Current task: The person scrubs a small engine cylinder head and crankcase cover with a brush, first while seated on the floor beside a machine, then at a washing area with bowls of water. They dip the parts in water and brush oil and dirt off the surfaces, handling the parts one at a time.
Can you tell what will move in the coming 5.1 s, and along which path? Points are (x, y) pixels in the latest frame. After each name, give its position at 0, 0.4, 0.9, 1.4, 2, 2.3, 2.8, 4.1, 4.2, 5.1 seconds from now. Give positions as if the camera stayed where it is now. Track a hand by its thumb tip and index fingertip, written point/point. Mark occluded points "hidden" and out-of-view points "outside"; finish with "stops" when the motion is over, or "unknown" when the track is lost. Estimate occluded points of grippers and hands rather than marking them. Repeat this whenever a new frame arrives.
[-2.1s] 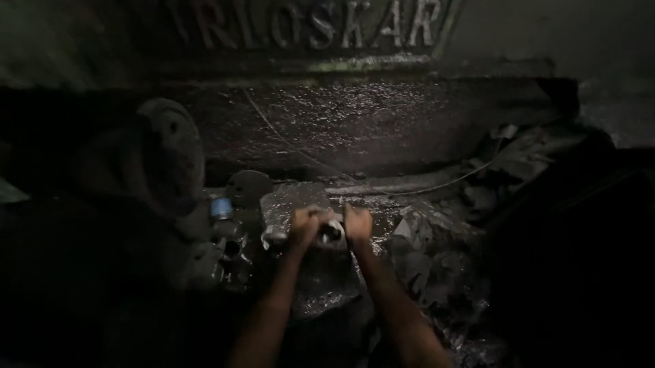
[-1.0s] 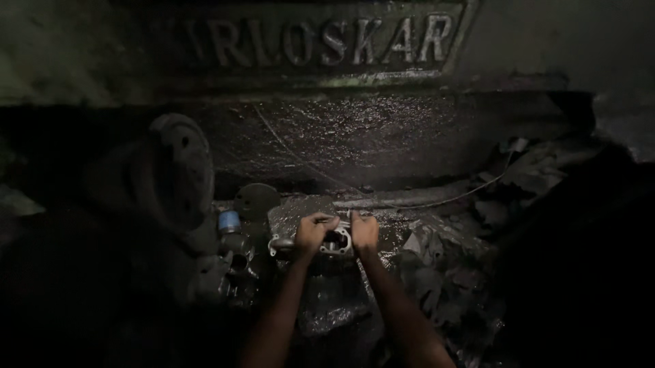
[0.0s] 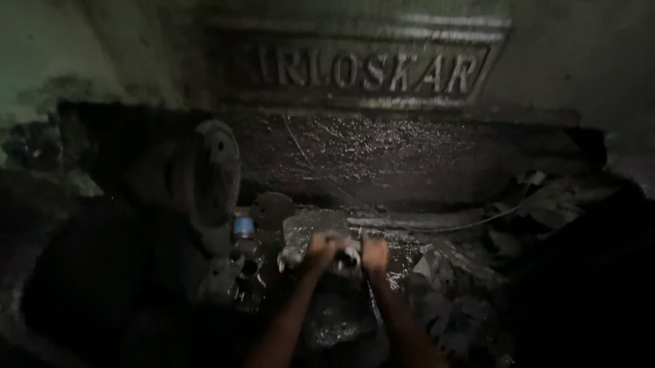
finned metal cylinder head: (341, 257) (340, 308) (344, 316) (343, 324) (345, 289) (346, 312) (342, 305) (341, 266) (342, 257) (348, 312)
left hand: (348, 243)/(344, 241) (347, 274)/(345, 269) (348, 282)/(348, 276) (347, 288)/(347, 281) (349, 264)/(350, 263) (352, 285)/(350, 281) (346, 276)/(346, 273) (341, 247)/(341, 246) (342, 244)/(342, 243) (351, 280)/(348, 268)
right hand: (360, 241)/(363, 248) (364, 255)/(366, 255) (367, 264)/(371, 262) (368, 270)/(374, 265) (367, 257)/(372, 254) (366, 261)/(371, 251) (366, 256)/(365, 254) (367, 240)/(366, 246) (365, 240)/(365, 245) (370, 263)/(371, 266)

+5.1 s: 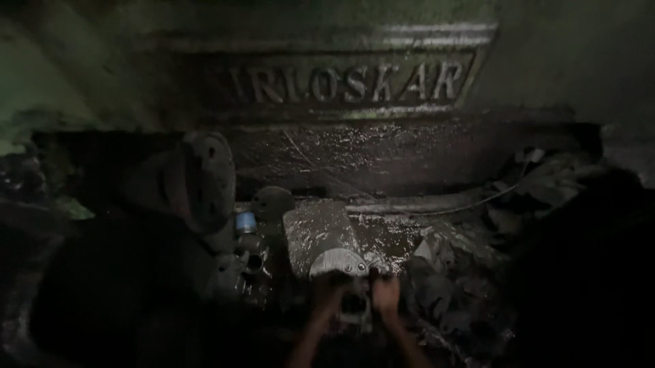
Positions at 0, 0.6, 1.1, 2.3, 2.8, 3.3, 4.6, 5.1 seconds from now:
finned metal cylinder head: (353, 302) (350, 277) (352, 293) (348, 255) (345, 267) (355, 306) (342, 267) (398, 239)
left hand: (354, 271)/(351, 260) (354, 249)/(354, 246) (353, 267)/(350, 261) (351, 235)/(347, 240) (356, 253)/(353, 252) (363, 287)/(357, 281) (319, 251)/(332, 247) (321, 252)/(329, 249)
right hand: (373, 253)/(374, 256) (370, 245)/(378, 238) (375, 243)/(377, 231) (374, 235)/(371, 230) (369, 231)/(371, 232) (371, 257)/(375, 259) (370, 331)/(367, 301) (385, 300)/(392, 294)

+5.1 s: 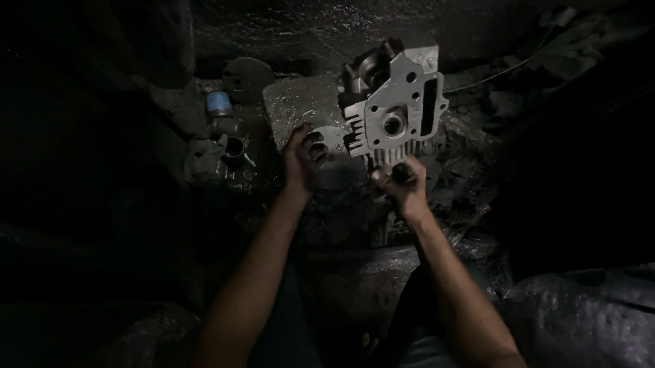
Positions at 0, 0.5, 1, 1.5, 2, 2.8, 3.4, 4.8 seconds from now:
finned metal cylinder head: (393, 110) (369, 114) (330, 130) (330, 146) (345, 183) (330, 170) (326, 158) (334, 184)
left hand: (304, 128)/(313, 128) (311, 130)/(319, 131) (290, 139)/(319, 132) (342, 170)/(316, 110) (340, 191)/(351, 142) (327, 136)/(325, 127) (324, 134)/(317, 130) (330, 137)/(329, 136)
right hand: (374, 176)/(381, 171) (361, 186)/(381, 166) (354, 191)/(357, 178) (395, 149)/(389, 142) (367, 186)/(367, 183) (337, 143)/(329, 139) (334, 138)/(328, 142) (337, 139)/(334, 137)

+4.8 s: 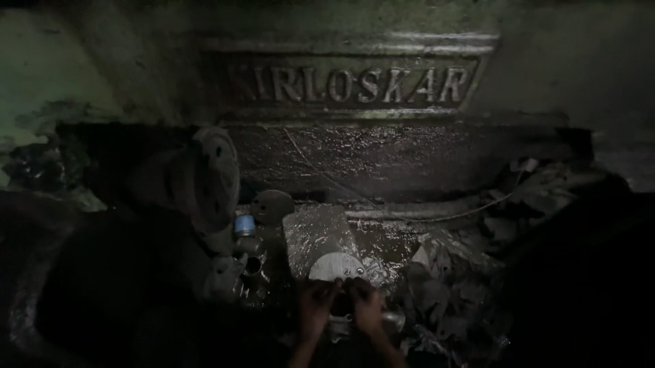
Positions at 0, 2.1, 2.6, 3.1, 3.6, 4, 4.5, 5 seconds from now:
finned metal cylinder head: (343, 309) (335, 281) (337, 280) (336, 271) (337, 274) (338, 298) stops
left hand: (339, 263)/(337, 262) (332, 256)/(329, 251) (332, 255)/(325, 250) (333, 252)/(326, 254) (336, 251)/(328, 254) (334, 264)/(329, 267) stops
right hand: (345, 263)/(343, 260) (342, 253)/(342, 253) (342, 254)/(340, 252) (341, 248)/(346, 255) (346, 249)/(345, 248) (344, 263)/(344, 255) (345, 266)/(344, 258) (348, 269)/(347, 264)

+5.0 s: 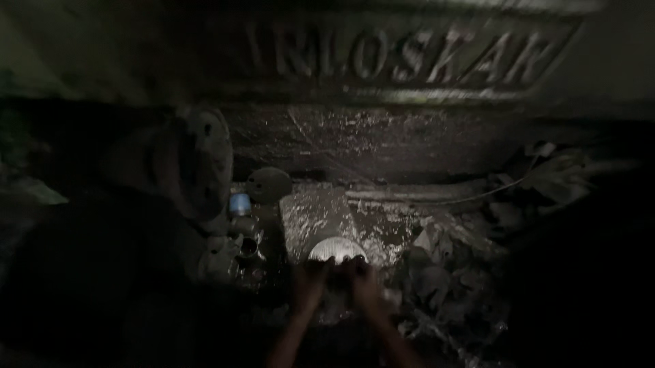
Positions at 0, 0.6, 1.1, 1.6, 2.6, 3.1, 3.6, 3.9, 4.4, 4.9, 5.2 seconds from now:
finned metal cylinder head: (340, 282) (339, 249) (337, 241) (338, 239) (335, 238) (333, 239) (337, 238) (340, 305) (342, 303) (343, 279) (345, 293)
left hand: (331, 250)/(324, 247) (332, 238)/(324, 240) (331, 227)/(323, 228) (335, 231)/(331, 222) (329, 225)/(323, 231) (328, 232)/(327, 235) (324, 235)/(328, 226) (332, 260)/(327, 261) (332, 260)/(326, 255) (333, 238)/(331, 248) (334, 242)/(328, 252)
right hand: (348, 252)/(346, 246) (347, 232)/(346, 235) (344, 228)/(341, 227) (346, 226)/(347, 224) (344, 225)/(341, 227) (343, 226)/(344, 227) (346, 224)/(348, 225) (349, 258)/(348, 254) (349, 259)/(347, 254) (347, 239)/(348, 246) (373, 275)/(372, 261)

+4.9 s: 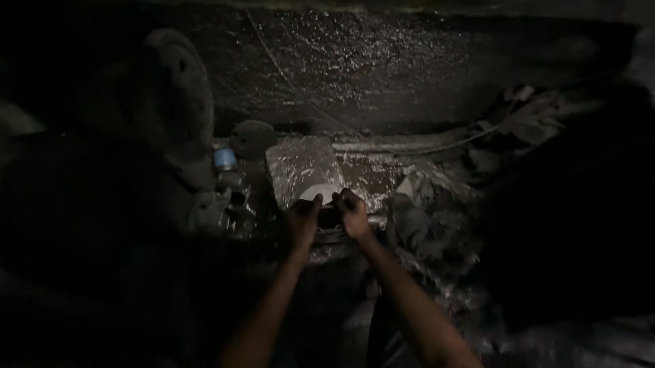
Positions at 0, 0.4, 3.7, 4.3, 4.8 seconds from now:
finned metal cylinder head: (329, 219) (331, 224) outside stops
right hand: (332, 185)/(334, 192) (357, 217)/(356, 205) unknown

